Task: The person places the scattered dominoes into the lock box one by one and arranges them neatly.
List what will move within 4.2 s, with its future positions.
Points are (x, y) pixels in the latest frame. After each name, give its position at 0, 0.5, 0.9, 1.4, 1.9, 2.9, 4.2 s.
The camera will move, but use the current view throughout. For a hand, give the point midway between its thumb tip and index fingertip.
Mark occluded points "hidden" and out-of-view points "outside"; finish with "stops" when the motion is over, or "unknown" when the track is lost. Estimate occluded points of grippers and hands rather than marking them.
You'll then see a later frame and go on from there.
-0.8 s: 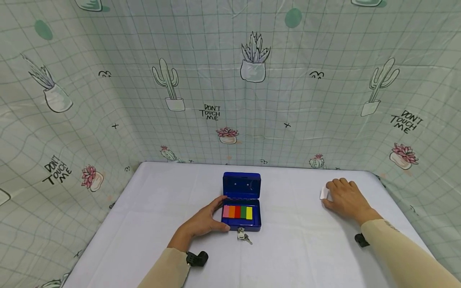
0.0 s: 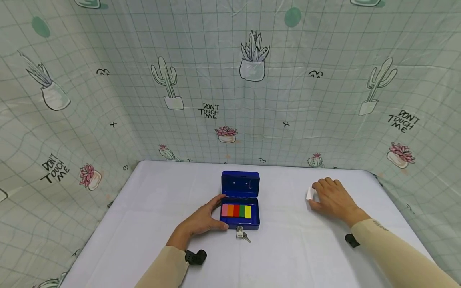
white domino: (310, 194) (303, 195) (297, 196) (284, 201) (267, 205) (253, 210) hidden
right hand: (312, 193) (305, 194) (300, 196) (286, 200) (269, 203) (256, 210) (257, 211)

